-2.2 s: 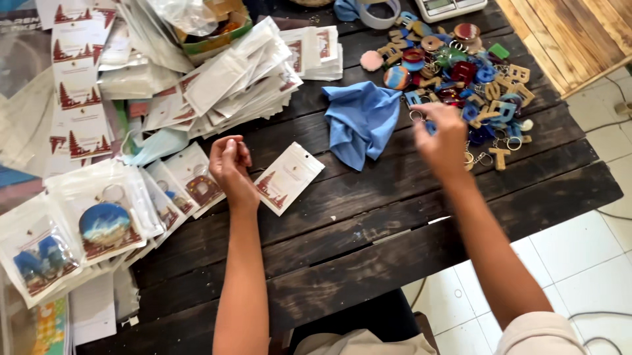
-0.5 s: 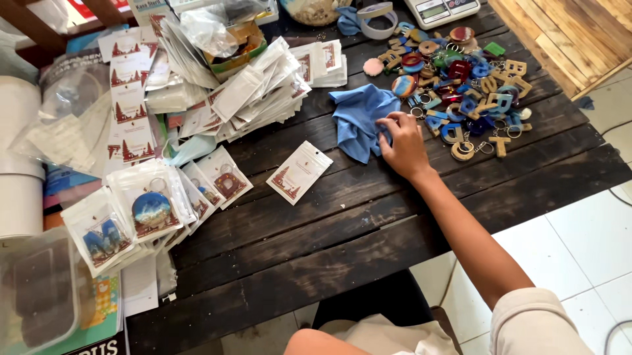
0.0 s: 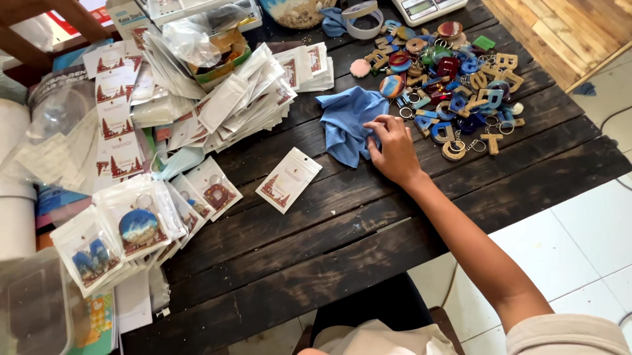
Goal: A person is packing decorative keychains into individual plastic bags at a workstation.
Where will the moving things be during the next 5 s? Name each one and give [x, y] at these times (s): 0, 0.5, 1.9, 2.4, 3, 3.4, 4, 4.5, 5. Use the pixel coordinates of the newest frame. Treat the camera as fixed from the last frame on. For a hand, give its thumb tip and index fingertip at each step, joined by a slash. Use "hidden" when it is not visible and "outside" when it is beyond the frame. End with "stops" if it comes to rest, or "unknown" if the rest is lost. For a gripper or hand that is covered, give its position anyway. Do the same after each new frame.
blue resin letter keychain: hidden hidden [381, 55] [385, 43] [395, 42] [394, 39] [398, 19] [331, 116] [295, 161]
right hand: [371, 142]/[366, 128] [401, 73]/[398, 61] [392, 65]/[385, 44] [386, 57]/[383, 42] [391, 54]/[395, 38] [388, 49]/[396, 34] [386, 31]/[399, 13] [338, 128]/[326, 106] [313, 145]/[293, 131]

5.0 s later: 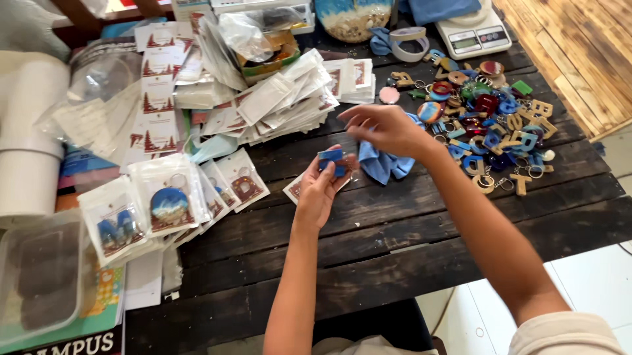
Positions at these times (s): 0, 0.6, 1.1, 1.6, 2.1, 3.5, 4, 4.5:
blue cleaning cloth: [385, 161] [380, 129] [316, 131] [316, 130] [318, 134] [327, 138] [321, 138] [321, 139]
blue resin letter keychain: [333, 162] [313, 147] [312, 147] [312, 148] [311, 149] [312, 146] [309, 148] hidden
left hand: [335, 161]/[339, 146] [305, 143]/[312, 132] [322, 152]/[312, 142] [320, 154]/[313, 140] [318, 156]/[313, 143] [309, 153]/[300, 138] [310, 152]/[307, 139] [299, 152]/[298, 140]
right hand: [354, 150]/[337, 132] [387, 126]/[380, 129] [324, 150]/[318, 132] [320, 152]/[315, 135] [321, 153]/[315, 136] [336, 143]/[332, 130] [319, 153]/[312, 137] [314, 162]/[305, 147]

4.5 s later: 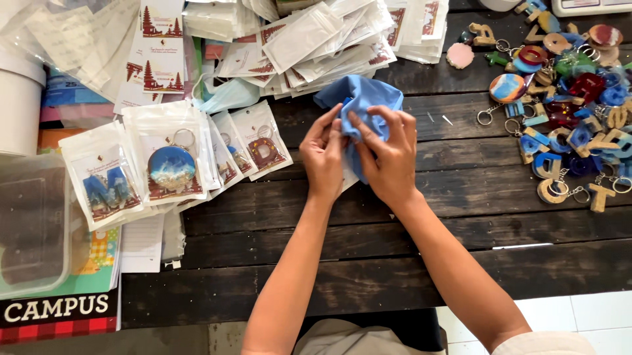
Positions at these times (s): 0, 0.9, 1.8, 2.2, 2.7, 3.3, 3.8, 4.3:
blue cleaning cloth: [361, 104] [358, 110] [363, 110] [364, 108] [362, 109] [361, 111] [364, 110] [387, 113]
blue resin letter keychain: hidden hidden [331, 108] [334, 110] [335, 109] [336, 110] [337, 111] [350, 117]
left hand: [335, 121]/[336, 104] [325, 121]/[324, 106] [323, 121]/[323, 107] [326, 121]/[326, 108] [326, 122]/[326, 109] [326, 122]/[326, 108] [328, 123]/[328, 110] [332, 120]/[335, 105]
right hand: [354, 137]/[347, 118] [344, 150]/[337, 129] [352, 143]/[345, 119] [357, 140]/[352, 115] [357, 140]/[351, 116] [352, 146]/[343, 124] [360, 139]/[353, 116] [418, 116]/[397, 124]

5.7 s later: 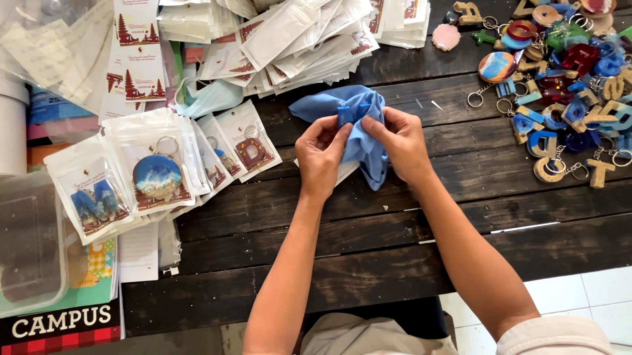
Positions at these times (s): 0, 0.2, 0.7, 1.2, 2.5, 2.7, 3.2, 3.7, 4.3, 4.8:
blue cleaning cloth: [360, 133] [360, 132] [361, 132] [359, 131] [359, 138] [359, 142] [359, 143] [426, 89] [444, 76] [444, 76]
blue resin letter keychain: [352, 112] [348, 116] [350, 119] [347, 118] [347, 116] [348, 116] [349, 117] [328, 114] [348, 130] [406, 86]
white zip pouch with printed card: [345, 171] [345, 171] [345, 171] [345, 171] [345, 171] [345, 171] [345, 171] [345, 171] [345, 171] [352, 150]
left hand: [352, 124]/[346, 117] [354, 125]/[348, 119] [355, 129]/[351, 123] [352, 127]/[347, 122] [348, 126]/[344, 122] [343, 125]/[338, 121] [343, 125]/[339, 119] [324, 119]/[322, 108] [349, 122]/[345, 109] [368, 154]/[339, 109]
right hand: [360, 122]/[368, 129] [367, 113]/[370, 131] [368, 115]/[370, 126] [362, 122]/[365, 127] [366, 118]/[366, 131] [356, 131]/[359, 131] [352, 132]/[361, 133] [477, 74]/[474, 81] [358, 133]/[352, 134] [416, 86]/[408, 94]

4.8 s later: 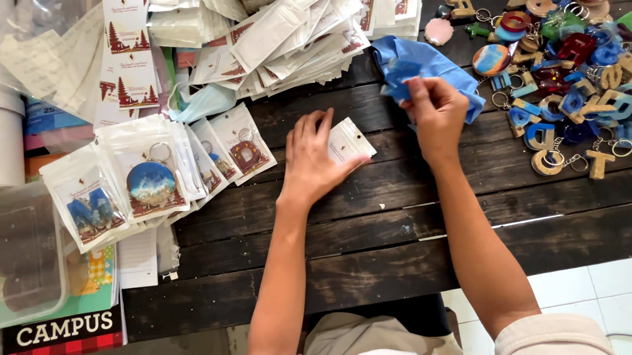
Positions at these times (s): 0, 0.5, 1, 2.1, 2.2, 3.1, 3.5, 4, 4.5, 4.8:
blue resin letter keychain: [399, 82] [398, 81] [383, 90] [376, 104] [373, 106] [371, 114] [367, 117] [367, 119] [367, 123] [367, 124]
white zip pouch with printed card: [340, 150] [344, 139] [347, 132] [348, 136] [348, 136] [348, 134] [346, 137] [347, 140] [344, 151] [344, 151]
left hand: [362, 152]/[332, 108] [361, 160]/[337, 112] [359, 150]/[337, 104] [362, 151]/[339, 109] [362, 150]/[339, 109] [362, 148]/[341, 107] [362, 149]/[341, 106] [361, 148]/[341, 105] [334, 125]/[337, 124] [334, 125]/[336, 126]
right hand: [408, 82]/[401, 90] [412, 77]/[405, 87] [398, 86]/[391, 95] [389, 93]/[387, 102] [388, 95]/[386, 104] [383, 104]/[382, 114] [378, 107]/[376, 118] [378, 108]/[376, 119] [377, 113]/[373, 122] [377, 116]/[373, 124]

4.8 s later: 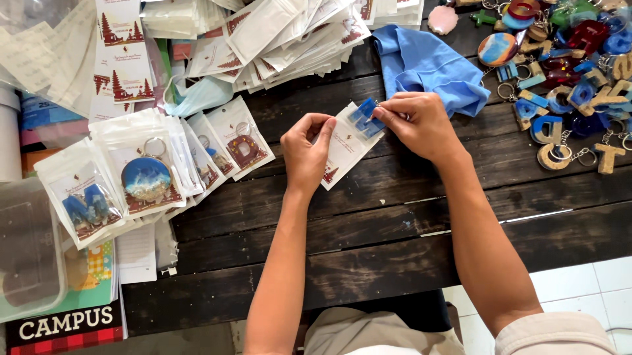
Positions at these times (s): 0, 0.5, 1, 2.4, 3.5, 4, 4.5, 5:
blue resin letter keychain: [366, 117] [363, 118] [362, 119] [356, 137] [351, 143] [352, 148] [353, 149] [349, 159]
white zip pouch with printed card: [343, 146] [342, 148] [342, 148] [331, 173] [326, 173] stops
left hand: [333, 119]/[335, 120] [331, 120]/[333, 120] [330, 120]/[333, 119] [331, 137]/[366, 168] [333, 136]/[363, 159] [334, 141]/[361, 164] [338, 136]/[363, 165] [341, 137]/[363, 168]
right hand: [377, 109]/[372, 117] [373, 109]/[369, 119] [372, 111]/[366, 119] [362, 131]/[357, 133] [357, 133]/[353, 135] [360, 139]/[355, 140] [363, 138]/[355, 137] [359, 151]/[351, 150]

